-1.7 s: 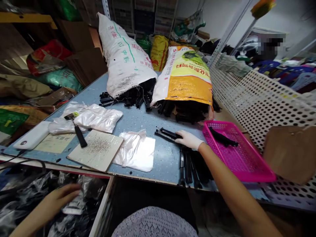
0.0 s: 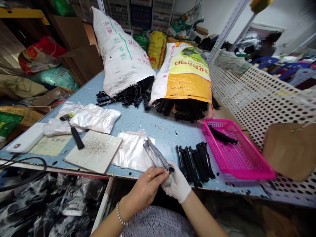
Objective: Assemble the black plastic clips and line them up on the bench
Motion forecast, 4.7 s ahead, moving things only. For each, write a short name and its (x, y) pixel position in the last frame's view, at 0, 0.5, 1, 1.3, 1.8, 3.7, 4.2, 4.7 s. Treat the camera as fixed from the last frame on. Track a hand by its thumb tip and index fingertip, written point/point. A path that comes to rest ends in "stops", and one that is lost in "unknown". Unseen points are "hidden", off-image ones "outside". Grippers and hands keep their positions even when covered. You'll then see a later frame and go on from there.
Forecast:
bunch of black plastic clips: (159, 157) (128, 172) (92, 189) (92, 189) (92, 189) hidden hidden hidden
bunch of black plastic clips: (183, 163) (181, 159) (172, 150) (172, 150) (160, 160) (92, 190) stops
bunch of black plastic clips: (195, 165) (195, 165) (195, 165) (195, 165) (195, 165) (180, 159) (171, 161) (157, 163)
small clear plastic bag: (156, 155) (127, 171) (92, 189) (92, 189) (92, 189) hidden hidden hidden
right hand: (164, 161)/(160, 167) (175, 167)/(178, 160) (174, 159)/(178, 149) (175, 161)/(176, 155) (169, 161)/(159, 170) (186, 168)/(189, 157) (179, 164)/(174, 172) (165, 163)/(158, 171)

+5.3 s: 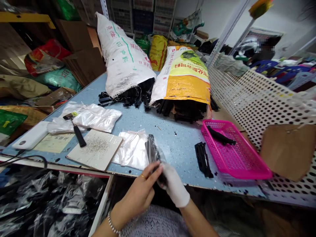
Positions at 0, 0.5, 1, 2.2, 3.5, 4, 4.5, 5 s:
bunch of black plastic clips: (155, 158) (124, 172) (94, 185) (94, 185) hidden hidden hidden hidden
bunch of black plastic clips: (203, 159) (201, 152) (173, 152) (158, 157) (143, 187) hidden hidden hidden
black plastic clip: hidden hidden hidden hidden hidden hidden (169, 130) (162, 157)
small clear plastic bag: (154, 154) (125, 169) (94, 185) (94, 185) hidden hidden hidden hidden
right hand: (160, 166)/(155, 168) (192, 156)/(196, 150) (178, 167)/(168, 158) (162, 157)/(159, 167) (143, 210)/(140, 227) (183, 117)/(185, 110) (177, 139)/(177, 138) (170, 145)/(170, 144)

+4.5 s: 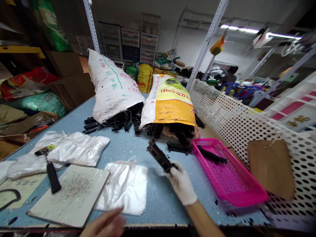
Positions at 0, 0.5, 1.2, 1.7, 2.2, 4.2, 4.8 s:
black plastic clip: (160, 157) (159, 196) (154, 196) (150, 194) (150, 189) (193, 201) (193, 201)
black plastic clip: (179, 148) (179, 148) (179, 148) (179, 148) (179, 148) (153, 187) (148, 184)
left hand: (131, 184)/(131, 180) (160, 190)/(159, 190) (155, 179)/(160, 183) (153, 184)/(154, 179) (155, 183)/(146, 178) (152, 175)/(156, 172) (150, 174)/(154, 175)
right hand: (170, 168)/(170, 164) (163, 179)/(163, 175) (154, 222)/(159, 215) (153, 215)/outside (153, 211)/(161, 230) (163, 169)/(160, 161) (155, 204)/(160, 210)

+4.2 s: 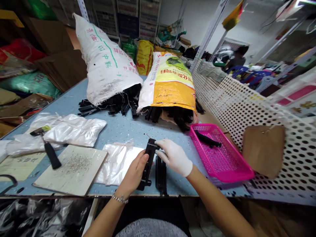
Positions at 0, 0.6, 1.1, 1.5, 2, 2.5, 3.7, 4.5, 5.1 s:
black plastic clip: (147, 165) (142, 162) (159, 173) (163, 173) stops
black plastic clip: hidden hidden hidden (146, 119) (144, 136) (148, 143) (139, 163) (163, 176) (163, 176)
left hand: (147, 154)/(151, 152) (145, 153)/(149, 155) (156, 165)/(153, 156) (151, 161)/(150, 152) (147, 137)/(143, 129) (151, 137)/(148, 127) (143, 155)/(140, 143) (146, 151)/(147, 145) (156, 159)/(155, 158)
right hand: (158, 149)/(155, 143) (149, 178)/(154, 183) (154, 112)/(157, 113) (155, 115)/(158, 114) (148, 127)/(148, 122) (158, 135)/(155, 134) (144, 173)/(148, 178) unknown

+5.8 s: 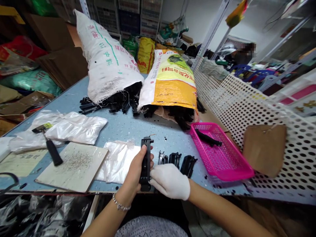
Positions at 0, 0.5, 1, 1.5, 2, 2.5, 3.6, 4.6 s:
black plastic clip: (146, 164) (144, 165) (152, 169) hidden hidden hidden hidden hidden
black plastic clip: hidden hidden (166, 133) (148, 147) (151, 155) (154, 164) (149, 164) hidden
left hand: (143, 145)/(152, 148) (147, 156)/(145, 151) (151, 158)/(148, 147) (154, 156)/(147, 142) (154, 165)/(145, 143) (152, 176)/(152, 149) (149, 157)/(147, 151) (140, 165)/(139, 161)
right hand: (149, 181)/(154, 182) (164, 141)/(166, 144) (172, 136)/(169, 135) (158, 153)/(159, 146) (160, 150)/(159, 146) (161, 157)/(162, 163) (182, 163)/(182, 155) (160, 174)/(160, 170)

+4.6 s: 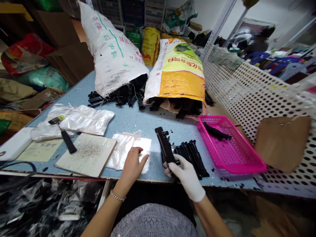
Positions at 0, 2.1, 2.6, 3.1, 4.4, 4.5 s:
bunch of black plastic clips: (178, 155) (160, 134) (164, 131) (157, 164) (94, 189) (82, 194)
bunch of black plastic clips: (186, 157) (186, 157) (186, 157) (186, 157) (172, 156) (168, 156)
right hand: (168, 163)/(167, 160) (169, 132)/(165, 130) (168, 141)/(168, 140) (163, 162)/(156, 172) (174, 169)/(178, 155) (171, 168)/(176, 153)

